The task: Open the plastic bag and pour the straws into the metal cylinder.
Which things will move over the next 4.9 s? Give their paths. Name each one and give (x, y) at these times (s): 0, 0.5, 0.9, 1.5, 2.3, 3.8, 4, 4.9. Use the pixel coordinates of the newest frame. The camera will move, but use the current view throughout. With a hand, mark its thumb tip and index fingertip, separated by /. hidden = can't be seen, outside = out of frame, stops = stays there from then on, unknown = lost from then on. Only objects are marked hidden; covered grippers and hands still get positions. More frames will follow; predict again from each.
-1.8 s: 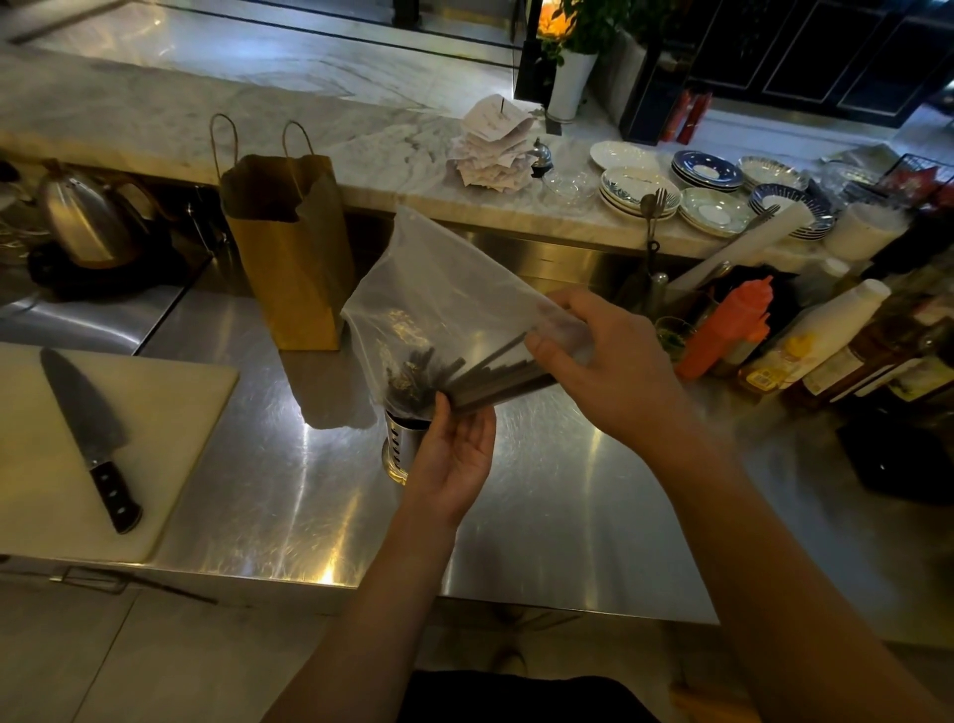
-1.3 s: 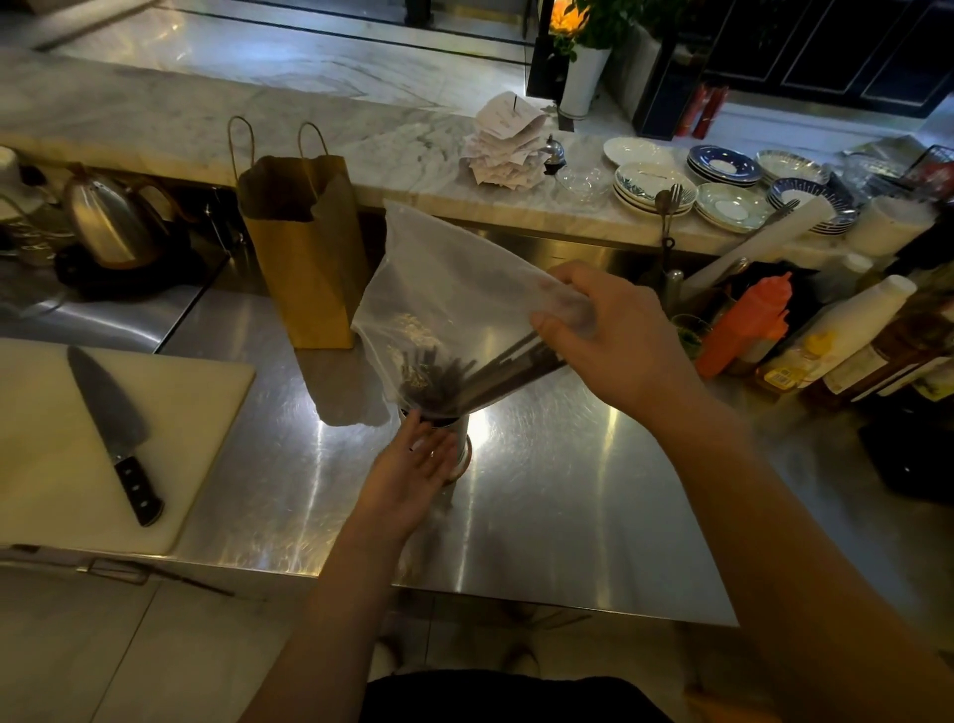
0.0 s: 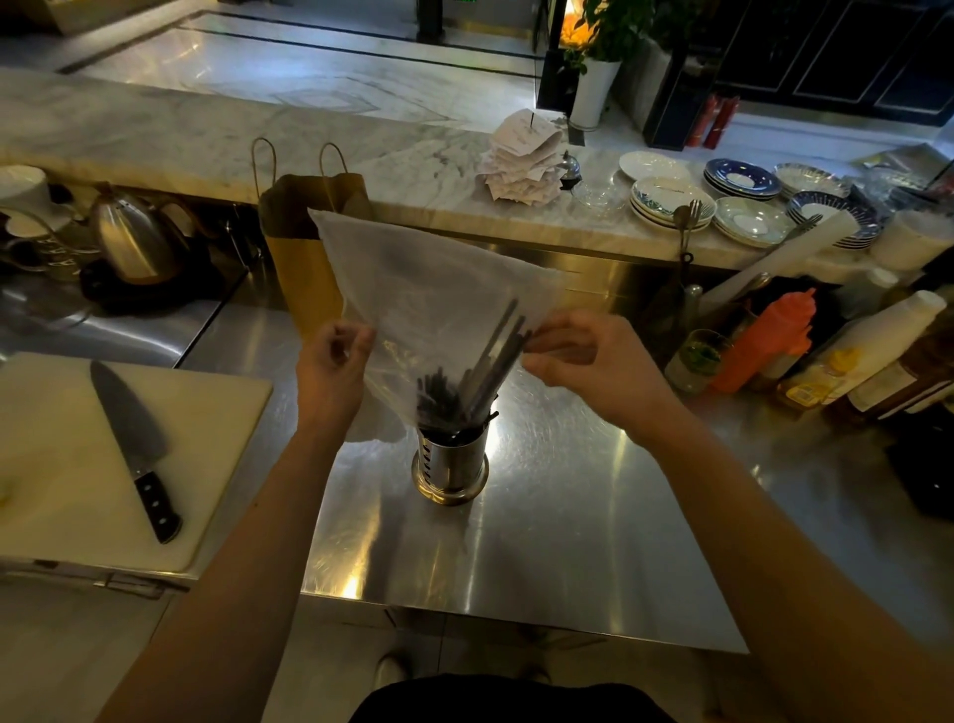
clear plastic bag: (432, 306) (421, 314) (432, 305) (429, 300) (423, 308) (448, 297) (473, 289) (593, 325)
left hand: (369, 327)/(370, 337) (368, 331)/(367, 341) (366, 331)/(368, 339) (366, 329)/(368, 335) (360, 329)/(361, 337) (449, 448)/(397, 415) (468, 440)/(415, 400) (496, 434)/(451, 374)
right hand: (526, 356)/(525, 330) (498, 362)/(497, 343) (516, 340)/(514, 333) (524, 328)/(518, 328) (524, 323)/(521, 324) (565, 294)/(563, 294) (580, 294)/(579, 292) (646, 392)/(653, 386)

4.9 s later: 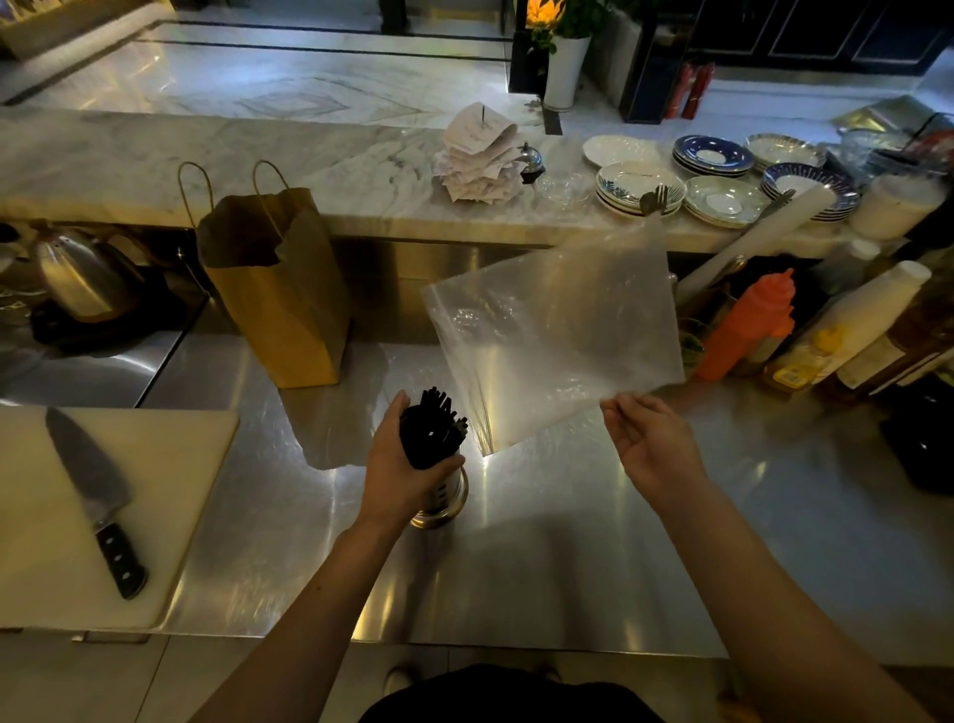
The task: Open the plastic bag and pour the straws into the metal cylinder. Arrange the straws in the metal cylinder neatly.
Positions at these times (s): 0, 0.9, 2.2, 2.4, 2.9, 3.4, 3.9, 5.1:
clear plastic bag: (559, 331) (559, 478) (570, 453) stops
large bunch of black straws: (432, 428) (440, 428) (401, 433) (396, 438) (389, 438) (383, 435) (382, 434) (362, 406)
left hand: (462, 459)/(411, 398) (464, 451)/(429, 407) (430, 447)/(420, 429) (422, 442)/(413, 416) (388, 450)/(378, 431) (375, 451)/(371, 436) (378, 467)/(368, 445) (241, 442)/(241, 433)
right hand: (617, 401)/(623, 394) (604, 508)/(606, 529) (439, 437)/(440, 427) (443, 437)/(444, 429) (437, 429)/(437, 421) (450, 429)/(442, 417) (454, 427)/(451, 418) (505, 401)/(502, 398)

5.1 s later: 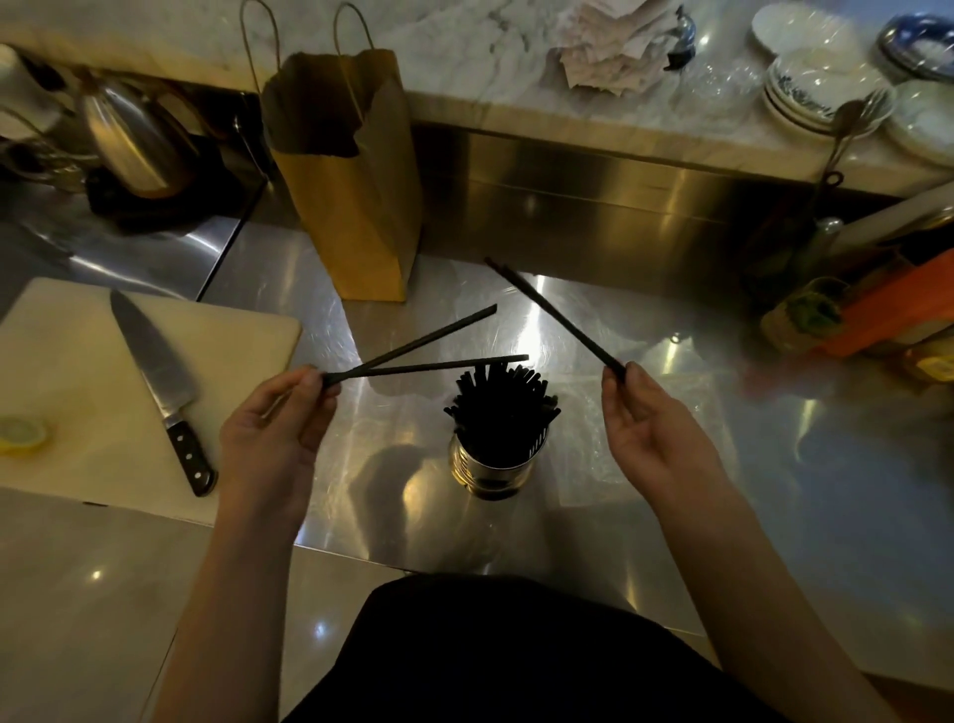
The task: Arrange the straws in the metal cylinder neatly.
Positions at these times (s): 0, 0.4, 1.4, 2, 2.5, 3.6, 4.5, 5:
few black straws: (417, 355) (470, 342) (511, 322) (457, 311) (516, 273) (573, 286) (566, 372) (563, 378)
few black straws: (560, 321) (552, 289) (474, 302) (571, 292) (475, 295) (582, 283) (575, 377) (572, 383)
left hand: (318, 380)/(318, 370) (396, 394)/(397, 385) (485, 417)/(498, 406) (456, 386)/(468, 371) (495, 372)/(506, 352) (501, 374)/(525, 363) (486, 427)/(510, 438) (475, 409)/(474, 362)
right hand: (622, 370)/(618, 365) (589, 364)/(582, 358) (558, 366)/(564, 354) (602, 383)/(614, 371) (553, 370)/(556, 355) (513, 383)/(511, 389) (573, 338)/(536, 348) (524, 390)/(506, 395)

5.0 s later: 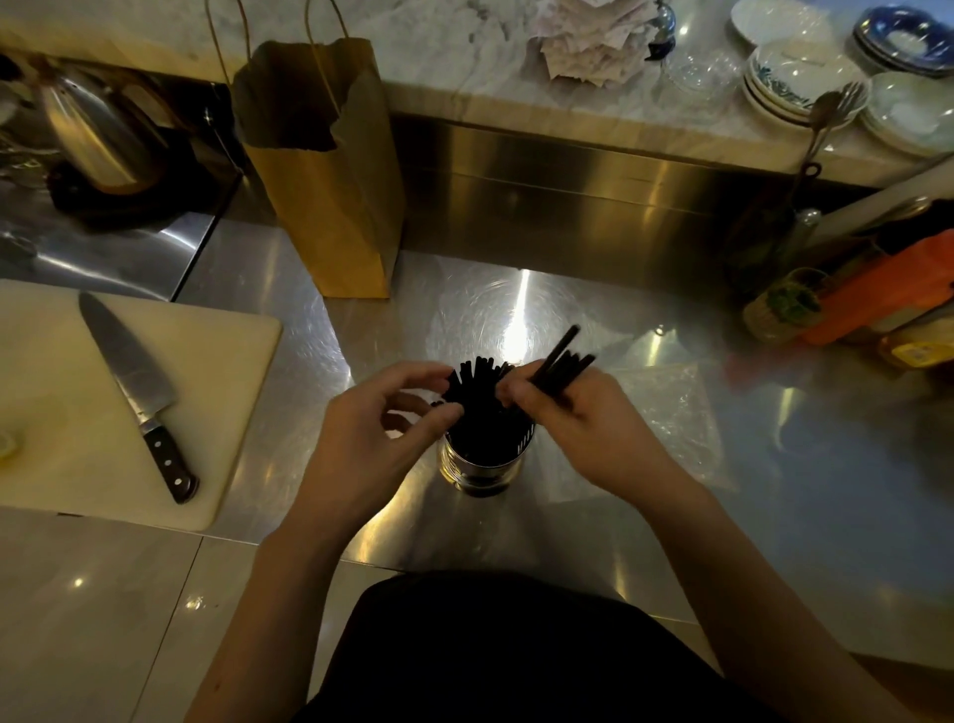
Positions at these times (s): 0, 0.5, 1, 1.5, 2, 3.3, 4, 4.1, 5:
few black straws: hidden hidden hidden hidden hidden (407, 375) (418, 334) (435, 340) (518, 309)
few black straws: hidden hidden hidden hidden hidden (572, 340) (548, 299) (552, 282) (472, 258)
left hand: (460, 409)/(459, 362) (482, 421)/(490, 395) (452, 380)/(450, 357) (456, 372)/(462, 366) (463, 369)/(470, 357) (378, 339)/(374, 320) (317, 366)/(315, 358) (342, 380)/(340, 372) (495, 415)/(486, 403)
right hand: (510, 388)/(492, 394) (490, 437)/(483, 410) (514, 373)/(512, 350) (517, 361)/(515, 365) (539, 350)/(535, 341) (676, 316)/(676, 304) (613, 357)/(614, 345) (595, 358)/(599, 349) (529, 349)/(529, 345)

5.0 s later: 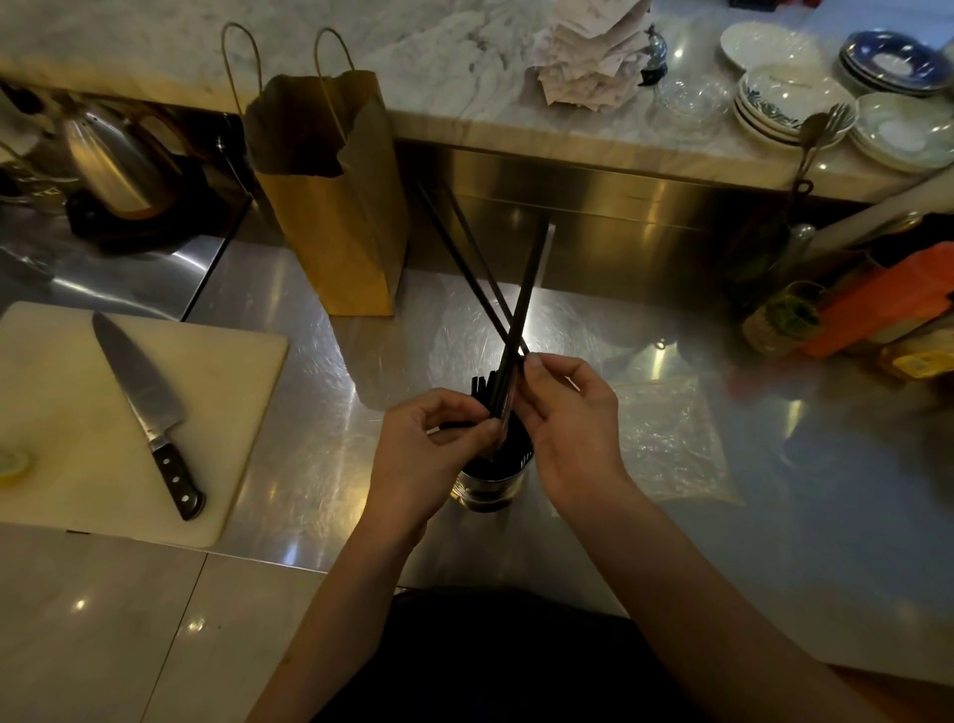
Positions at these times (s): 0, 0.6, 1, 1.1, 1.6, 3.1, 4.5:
few black straws: (519, 325) (506, 325) (496, 341) (493, 338) (451, 335) (377, 385) (511, 377)
few black straws: (474, 276) (440, 299) (430, 313) (424, 325) (421, 364) (525, 344) (519, 378)
left hand: (498, 429)/(489, 417) (516, 428)/(502, 417) (492, 353)/(476, 341) (482, 342)/(487, 336) (473, 356)/(491, 341) (361, 356)/(366, 348) (512, 393)/(528, 370)
right hand: (531, 364)/(530, 360) (521, 366)/(523, 364) (516, 374)/(516, 373) (518, 376)/(517, 375) (508, 385)/(509, 382) (597, 370)/(600, 368) (517, 355)/(508, 324)

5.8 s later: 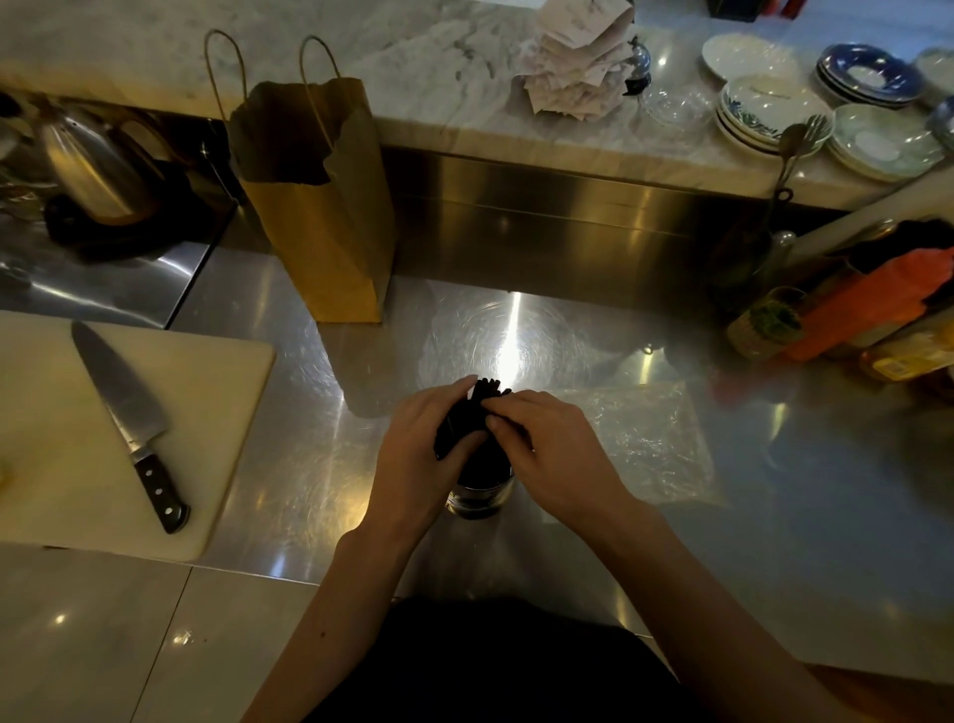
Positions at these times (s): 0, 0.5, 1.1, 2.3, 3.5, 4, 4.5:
left hand: (481, 430)/(471, 374) (474, 430)/(474, 380) (447, 393)/(444, 372) (330, 358)/(331, 339) (454, 428)/(448, 395) (449, 411)/(446, 378) (453, 400)/(468, 376)
right hand: (495, 415)/(480, 398) (505, 427)/(493, 415) (507, 390)/(506, 370) (512, 374)/(516, 333) (488, 402)/(480, 397) (461, 409)/(473, 364) (464, 399)/(472, 373)

